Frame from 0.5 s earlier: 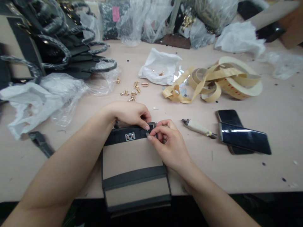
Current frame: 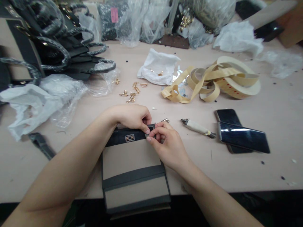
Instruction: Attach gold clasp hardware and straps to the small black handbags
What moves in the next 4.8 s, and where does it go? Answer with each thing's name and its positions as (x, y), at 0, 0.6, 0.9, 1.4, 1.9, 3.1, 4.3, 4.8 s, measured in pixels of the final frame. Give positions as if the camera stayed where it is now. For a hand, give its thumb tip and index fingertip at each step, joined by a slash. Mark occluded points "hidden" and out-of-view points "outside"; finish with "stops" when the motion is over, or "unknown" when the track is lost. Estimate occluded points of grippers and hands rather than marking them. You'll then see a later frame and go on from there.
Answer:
small black handbag panel with beige backing: (135, 170) (135, 170) (135, 169) (135, 168) (135, 168) (134, 168) (165, 169) (154, 180)
left hand: (148, 133)/(145, 131) (145, 134)/(146, 131) (147, 134)/(145, 131) (145, 135)/(145, 130) (143, 134)/(145, 131) (144, 131)/(145, 130) (150, 140)/(167, 144) (129, 169)/(147, 161)
right hand: (150, 137)/(148, 139) (150, 136)/(150, 139) (151, 137)/(149, 140) (152, 138)/(149, 140) (148, 135)/(149, 137) (149, 134)/(152, 127) (164, 150)/(172, 134) (168, 171)/(165, 163)

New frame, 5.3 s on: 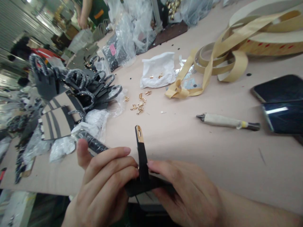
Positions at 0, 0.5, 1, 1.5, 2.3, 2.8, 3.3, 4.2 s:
small black handbag panel with beige backing: (144, 190) (149, 182) (152, 185) (145, 185) outside outside (152, 193) (153, 182)
left hand: (126, 178)/(139, 174) (138, 154)/(147, 157) (140, 160)/(150, 160) (142, 159)/(143, 160) (156, 218)/(120, 164) (95, 196)/(82, 163) (109, 142)/(110, 126) (119, 138)/(123, 126)
right hand: (154, 182)/(146, 168) (153, 166)/(154, 167) (155, 156)/(161, 167) (151, 163)/(159, 171) (146, 194)/(125, 172) outside (134, 146)/(127, 135) (142, 137)/(140, 132)

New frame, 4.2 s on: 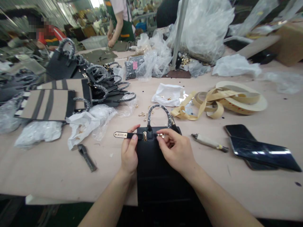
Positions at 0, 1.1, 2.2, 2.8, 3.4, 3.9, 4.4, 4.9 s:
small black handbag panel with beige backing: (160, 175) (158, 184) (163, 208) (153, 191) (153, 187) (151, 185) (150, 183) (150, 183)
hand tool with cloth-wrapped handle: (209, 143) (209, 143) (209, 143) (209, 143) (203, 160) (175, 156) (172, 158) (164, 154)
small silver backing plate: hidden hidden (163, 166) (163, 158) stops
left hand: (136, 134)/(138, 126) (131, 133)/(133, 124) (161, 206)/(168, 188) (161, 156)/(162, 152) (162, 152)/(161, 152) (160, 150)/(160, 153) (161, 151)/(161, 153) (159, 150)/(160, 153)
right hand: (157, 137)/(155, 133) (145, 150)/(144, 137) (166, 170)/(173, 154) (179, 158)/(178, 151) (215, 139)/(207, 155) (170, 145)/(168, 157) (169, 147)/(168, 160) (166, 143)/(165, 156)

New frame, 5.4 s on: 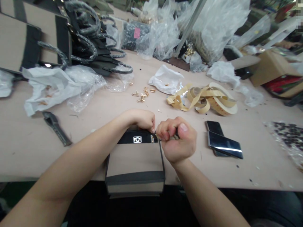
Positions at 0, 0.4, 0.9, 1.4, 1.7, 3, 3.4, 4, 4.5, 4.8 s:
small black handbag panel with beige backing: (135, 162) (136, 162) (135, 163) (140, 169) (157, 156) (156, 155) (157, 167) (160, 195) (174, 193) (171, 186)
hand tool with cloth-wrapped handle: (169, 136) (162, 138) (177, 134) (187, 132) stops
small silver backing plate: (152, 139) (152, 139) (152, 139) (166, 130) (177, 124) (179, 129) hidden hidden hidden hidden
gold strap loop clasp: hidden hidden hidden hidden hidden (195, 94) (215, 204) (200, 191) (218, 143) (225, 133)
left hand: (151, 132)/(151, 135) (151, 132)/(151, 135) (153, 133)/(152, 134) (161, 144)/(159, 138) (149, 119)/(141, 113) (146, 121)/(147, 120) unknown
right hand: (173, 121)/(166, 134) (171, 125)/(164, 139) (178, 121)/(178, 130) (161, 143)/(159, 139) (178, 122)/(176, 123) (200, 90)/(196, 94) (234, 199)/(198, 194) (212, 189)/(190, 188) (229, 144)/(207, 146) (239, 127)/(218, 129)

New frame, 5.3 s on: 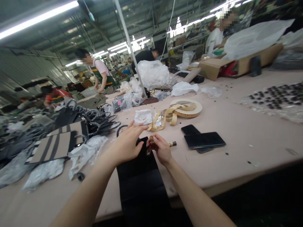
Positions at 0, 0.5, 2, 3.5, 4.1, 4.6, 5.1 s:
small black handbag panel with beige backing: (140, 180) (140, 179) (139, 185) (142, 190) (140, 184) (147, 178) (144, 180)
gold strap loop clasp: (151, 141) (158, 138) (146, 150) hidden hidden (151, 148) (150, 152)
left hand: (143, 143)/(150, 132) (149, 147)/(144, 144) (150, 143)/(147, 145) (140, 149)/(147, 146) (162, 172)/(167, 160) (149, 152)/(145, 140) (148, 152)/(151, 151)
right hand: (153, 136)/(151, 140) (160, 137)/(156, 138) (147, 152)/(145, 154) (150, 154)/(157, 151) (154, 149)/(155, 151) (156, 143)/(150, 146) (156, 147)/(149, 152)

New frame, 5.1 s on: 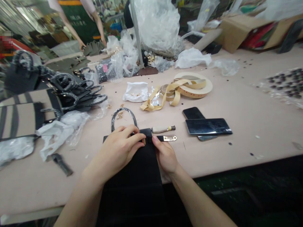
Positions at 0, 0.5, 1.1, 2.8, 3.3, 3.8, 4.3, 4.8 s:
small black handbag panel with beige backing: (135, 177) (140, 173) (143, 175) (130, 166) (78, 188) (116, 164) (140, 156) (141, 153)
small silver backing plate: hidden hidden hidden hidden hidden (132, 128) (154, 123) hidden
gold strap loop clasp: (144, 140) (148, 136) (151, 137) (146, 133) hidden hidden hidden hidden
small silver backing plate: hidden hidden hidden hidden hidden (158, 100) (146, 109) (132, 119)
left hand: (142, 142)/(146, 139) (140, 141)/(144, 130) (145, 145)/(143, 134) (161, 169)/(149, 137) unknown
right hand: (152, 135)/(142, 139) (158, 132)/(147, 134) (160, 134)/(148, 135) (163, 138)/(145, 137) (63, 216)/(92, 144) (154, 93)/(157, 91) (151, 96)/(154, 93) (131, 118)/(130, 119)

